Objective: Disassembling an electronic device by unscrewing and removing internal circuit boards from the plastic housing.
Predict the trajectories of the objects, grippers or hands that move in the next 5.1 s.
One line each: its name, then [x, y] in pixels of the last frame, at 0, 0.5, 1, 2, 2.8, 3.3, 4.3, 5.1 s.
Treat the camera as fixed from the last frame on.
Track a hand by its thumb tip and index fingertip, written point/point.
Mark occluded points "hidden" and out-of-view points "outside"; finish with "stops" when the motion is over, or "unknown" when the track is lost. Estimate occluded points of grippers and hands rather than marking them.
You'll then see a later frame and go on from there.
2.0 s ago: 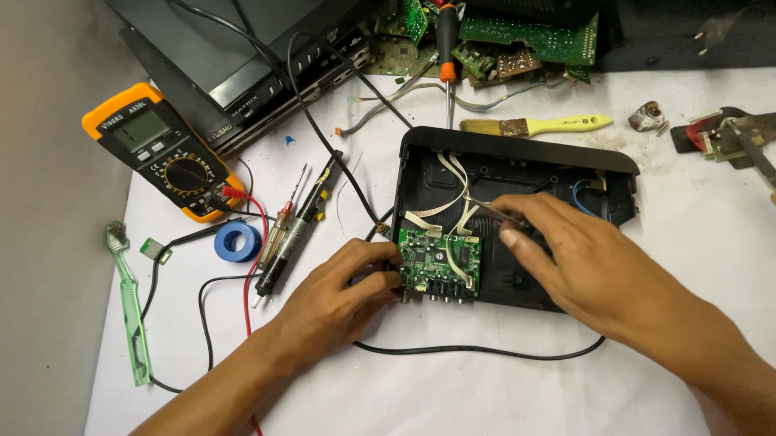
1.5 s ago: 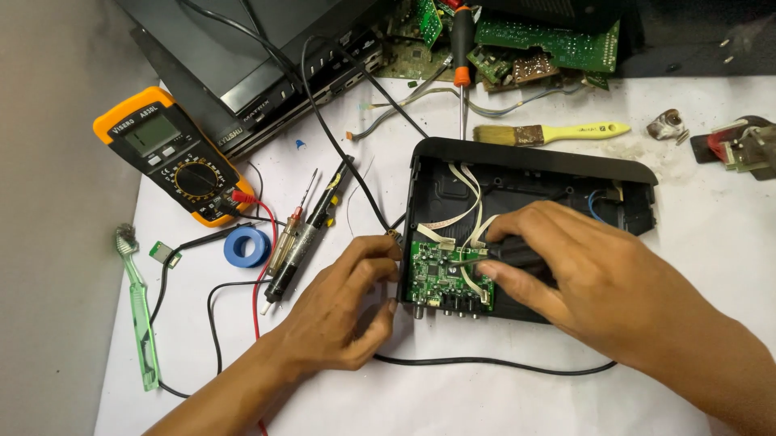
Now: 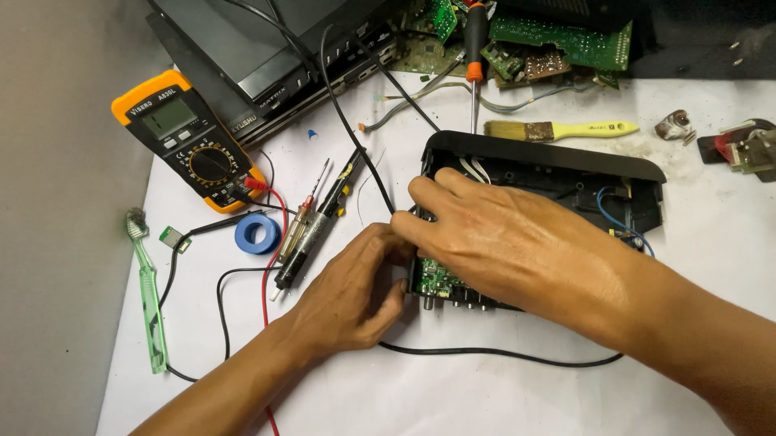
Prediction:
green circuit board: [439, 281] [440, 287] [437, 292] [437, 290] [442, 291] [450, 291] [477, 273] [560, 288]
black-handled screwdriver: hidden hidden hidden hidden hidden hidden [635, 257] [694, 369]
left hand: [399, 285]/[410, 255] [393, 280]/[417, 240] [392, 274]/[416, 246] [399, 269]/[419, 241] [418, 290]/[421, 248] [414, 272]/[424, 256] [417, 244]/[417, 247] [648, 330]/[646, 337]
right hand: [469, 223]/[434, 236] [484, 231]/[444, 248] [471, 247]/[433, 259] [399, 252]/[450, 229] [399, 255]/[450, 224] [420, 249]/[447, 235] [619, 268]/[612, 265] [638, 338]/[657, 323]

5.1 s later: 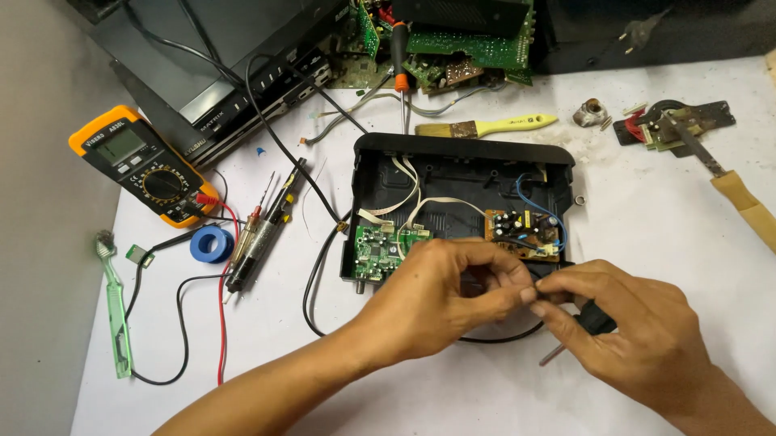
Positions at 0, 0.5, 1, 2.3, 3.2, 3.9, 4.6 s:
green circuit board: [388, 251] [388, 251] [371, 257] [383, 245] [386, 239] [386, 239] [412, 243]
black-handled screwdriver: [582, 327] [628, 287] [622, 263] [478, 277] hidden [632, 256] [568, 320]
left hand: [525, 292]/[527, 299] [489, 268]/[491, 255] [360, 299]/[356, 260] [361, 285]/[352, 263] [355, 315]/[361, 296] [358, 258]/[356, 246] [388, 225]/[388, 213]
right hand: [537, 305]/[549, 288] [594, 249]/[605, 236] [593, 210]/[605, 219] [417, 234]/[432, 224] [357, 321]/[376, 311] [607, 218]/[604, 218] [517, 290]/[516, 284]

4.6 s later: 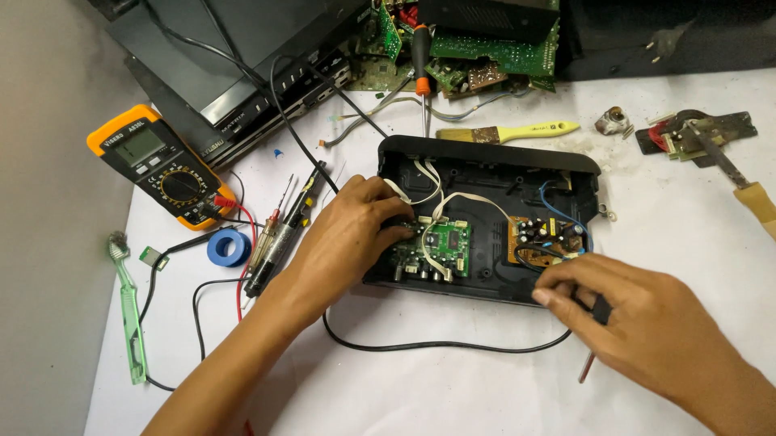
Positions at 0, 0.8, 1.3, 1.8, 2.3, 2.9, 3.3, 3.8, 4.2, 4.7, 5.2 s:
green circuit board: [434, 248] [360, 222] [481, 296] [492, 286] [492, 287] [490, 288] [491, 288] [490, 286] [490, 286] [490, 285] [495, 276]
black-handled screwdriver: [598, 329] [535, 305] [561, 358] [571, 353] [573, 354] [577, 354] [578, 355] [577, 354] [577, 354] [576, 353] [579, 347]
left hand: [410, 229]/[409, 217] [336, 197]/[333, 199] [428, 274]/[430, 289] [449, 282]/[448, 281] [448, 279]/[445, 278] [446, 281]/[440, 276] [446, 281]/[442, 273] [446, 279]/[442, 272] [446, 279]/[444, 270] [446, 279]/[444, 272] [431, 258]/[437, 256]
right hand: [545, 298]/[543, 291] [482, 280]/[481, 231] [509, 310]/[497, 316] [519, 295]/[502, 307] [529, 294]/[516, 315] [538, 291]/[543, 329] [540, 291]/[547, 331] [538, 290]/[547, 328] [539, 289]/[545, 330] [537, 288]/[545, 328] [544, 282]/[535, 317]

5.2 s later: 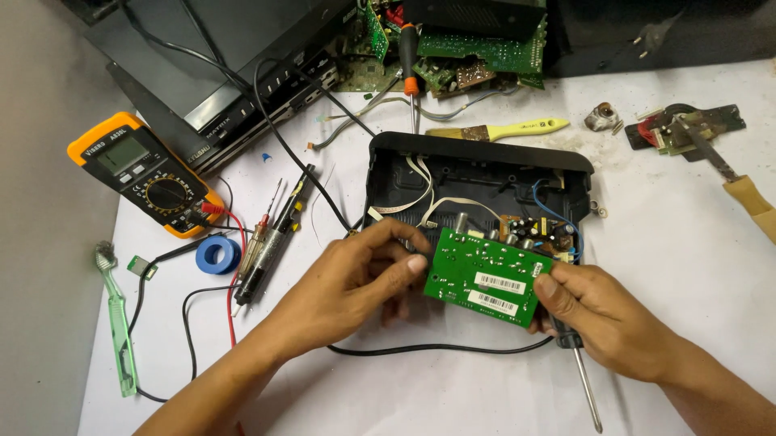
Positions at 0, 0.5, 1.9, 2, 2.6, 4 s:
green circuit board: [489, 277] [601, 184] [528, 203] stops
black plastic device housing: [475, 218] [475, 221] [375, 231] [375, 232] stops
black-handled screwdriver: [574, 348] [660, 300] [598, 302] [600, 304] [570, 257] [464, 267]
left hand: [422, 262]/[429, 260] [449, 287]/[452, 289] [398, 303]/[378, 291] [400, 297]/[385, 283] [417, 289]/[419, 276] [408, 286]/[419, 245]
right hand: [537, 283]/[529, 317] [662, 207]/[609, 227] [552, 249]/[550, 267] [552, 247]/[554, 265] [569, 251]/[557, 234] [468, 262]/[471, 261]

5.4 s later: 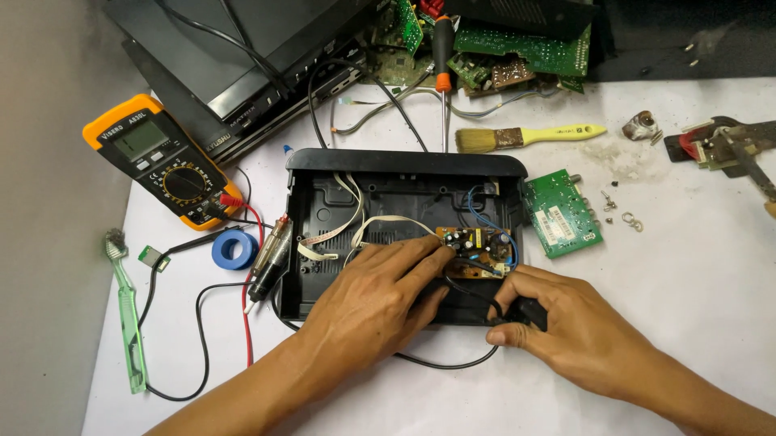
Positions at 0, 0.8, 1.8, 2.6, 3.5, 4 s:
black-handled screwdriver: [526, 310] hidden [546, 324] [547, 325] [526, 350] [529, 326]
right hand: [486, 335]/[499, 323] [479, 334]/[488, 318] [502, 322]/[491, 299] [501, 352]/[489, 296] [497, 337]/[496, 313] [496, 346]/[495, 306]

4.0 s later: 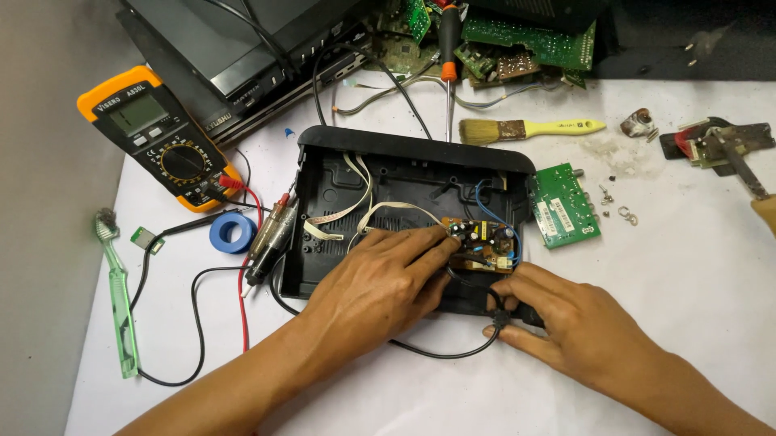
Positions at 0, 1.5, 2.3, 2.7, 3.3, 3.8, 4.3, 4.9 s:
black plastic device housing: [411, 220] [416, 218] [416, 218] [427, 221] [421, 223] [420, 224] [428, 231] [431, 235]
black-handled screwdriver: [529, 315] [550, 308] [557, 305] [557, 336] hidden hidden [554, 321] [595, 293]
black power cord: [421, 351] [375, 324] [360, 309] [313, 309] [90, 324] [122, 275] [137, 260] [137, 260]
left hand: [447, 276]/[457, 239] [504, 348]/[511, 326] [507, 326]/[503, 340] [277, 196]/[277, 189] [5, 220]/outside [59, 236]/[30, 222] [469, 329]/[438, 318] [466, 312]/[461, 328]
right hand: [496, 334]/[496, 295] [509, 316]/[496, 311] [514, 311]/[527, 326] [507, 343]/[504, 312] [502, 325]/[500, 311] [502, 327]/[501, 315] [516, 330]/[511, 321] [532, 286]/[548, 269]

